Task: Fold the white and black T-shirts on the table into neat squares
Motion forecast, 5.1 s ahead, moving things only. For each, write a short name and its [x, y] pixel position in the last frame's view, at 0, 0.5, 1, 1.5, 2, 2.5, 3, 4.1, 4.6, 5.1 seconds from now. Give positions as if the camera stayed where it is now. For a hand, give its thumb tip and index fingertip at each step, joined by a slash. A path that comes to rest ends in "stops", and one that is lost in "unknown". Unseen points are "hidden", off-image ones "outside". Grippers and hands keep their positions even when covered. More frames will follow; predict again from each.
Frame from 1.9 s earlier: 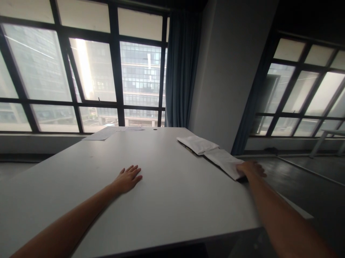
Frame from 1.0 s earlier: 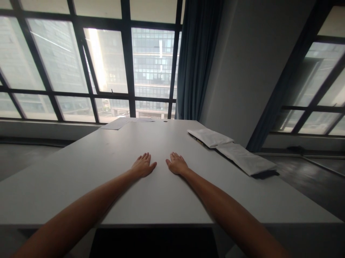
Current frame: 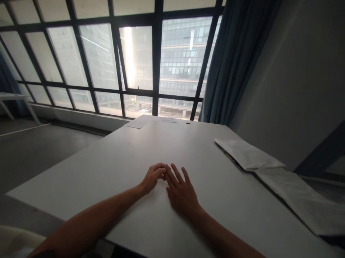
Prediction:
white T-shirt: [302, 201] [302, 201] [302, 201] [302, 201] [302, 201] [308, 191] [179, 174] [123, 118] [122, 140] [127, 144]
plain black T-shirt: outside outside outside outside outside outside outside outside outside [314, 205]
left hand: [168, 170]/[169, 172] [165, 170]/[165, 173] [163, 163]/[165, 170] [163, 162]/[168, 161] [162, 161]/[166, 161] [186, 192]/[184, 195] [180, 170]/[181, 167] [117, 140]/[110, 142] [152, 152]/[153, 148] unknown
right hand: [167, 187]/[161, 171] [163, 188]/[158, 173] [165, 186]/[161, 171] [173, 184]/[168, 166] [173, 183]/[168, 167] [293, 182]/[296, 189] [185, 163]/[177, 159] [155, 137]/[158, 134] [230, 160]/[230, 161] [277, 193]/[281, 197]

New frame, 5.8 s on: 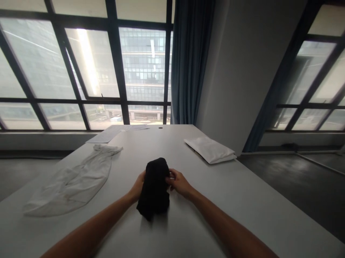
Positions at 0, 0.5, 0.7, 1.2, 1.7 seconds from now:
plain black T-shirt: [155, 188] [133, 151] [135, 163] [132, 190] [130, 212]
left hand: [156, 177]/[158, 172] [104, 147]/[110, 144] [103, 157]/[108, 153] [129, 190]/[133, 180] [126, 202]/[139, 195]
right hand: [164, 180]/[163, 172] [190, 143]/[190, 140] [180, 169]/[181, 165] [183, 163]/[182, 161] [181, 179]/[179, 175]

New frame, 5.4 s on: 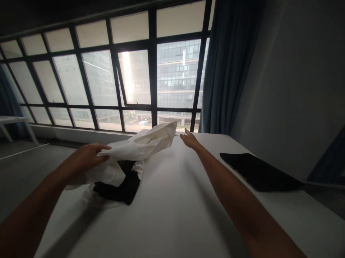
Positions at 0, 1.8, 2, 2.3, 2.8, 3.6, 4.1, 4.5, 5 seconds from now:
off-white T-shirt: [132, 149] [151, 199] stops
plain black T-shirt: [259, 171] [193, 177] [191, 192] [196, 195] [201, 221] [153, 145] [135, 171] [133, 177] [133, 177]
black T-shirt with yellow and white print: hidden [268, 178] [268, 178] [268, 178] [268, 178] [268, 178] [268, 178] [234, 202] [218, 214]
right hand: [181, 135]/[183, 130] [244, 185]/[240, 184] [224, 191]/[218, 178] [224, 192]/[223, 186] [252, 199]/[246, 180] [193, 152]/[196, 136] [264, 188]/[262, 183] [229, 185]/[223, 179] [232, 188]/[228, 188]

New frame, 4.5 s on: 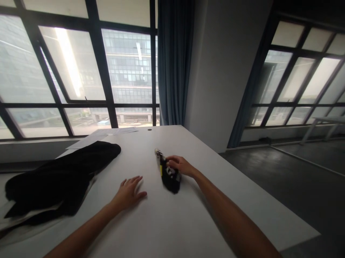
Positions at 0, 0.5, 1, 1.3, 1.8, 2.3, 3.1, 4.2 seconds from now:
black T-shirt with yellow and white print: [168, 172] [143, 182] [142, 192] [140, 190] [146, 182] [91, 141] [121, 206] [150, 220]
left hand: [144, 190]/[143, 179] [125, 169]/[128, 170] [125, 193]/[128, 183] [114, 184]/[112, 186] [124, 209]/[132, 183] [56, 153]/[64, 142] [126, 172]/[129, 172] [96, 162]/[99, 164]
right hand: [170, 162]/[168, 159] [166, 163]/[166, 163] [163, 183]/[159, 175] [184, 163]/[181, 162] [182, 166]/[182, 162] [140, 140]/[142, 123] [146, 170]/[138, 163] [184, 190]/[187, 187]

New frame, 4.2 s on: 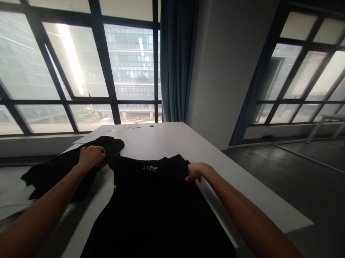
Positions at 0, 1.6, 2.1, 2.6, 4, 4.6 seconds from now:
black T-shirt with yellow and white print: [154, 208] [157, 172] [155, 173] [156, 178] [156, 169] [154, 172]
left hand: [103, 155]/[105, 156] [118, 184]/[125, 170] [126, 194]/[130, 179] [131, 165]/[129, 159] [110, 193]/[112, 187] [102, 200]/[107, 198]
right hand: [185, 182]/[189, 179] [201, 173]/[200, 164] [200, 178]/[197, 166] [168, 152]/[175, 149] [206, 172]/[202, 170] [210, 184]/[200, 174]

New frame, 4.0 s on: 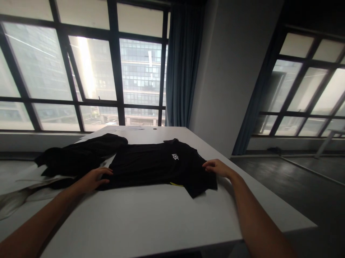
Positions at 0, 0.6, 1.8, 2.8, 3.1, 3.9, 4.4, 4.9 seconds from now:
black T-shirt with yellow and white print: [156, 165] [155, 167] [158, 171] [155, 174] [153, 173] [153, 178] [151, 183] [148, 173]
left hand: [112, 181]/[113, 177] [103, 186]/[108, 186] [107, 180]/[110, 171] [112, 180]/[107, 180] [112, 176]/[112, 174] [118, 192]/[123, 181] [122, 159]/[124, 157] [121, 149]/[122, 148]
right hand: [206, 170]/[202, 169] [209, 181]/[200, 172] [201, 164]/[199, 161] [196, 171]/[196, 164] [196, 165]/[195, 159] [194, 177]/[191, 168] [173, 150]/[174, 147] [182, 143]/[181, 141]

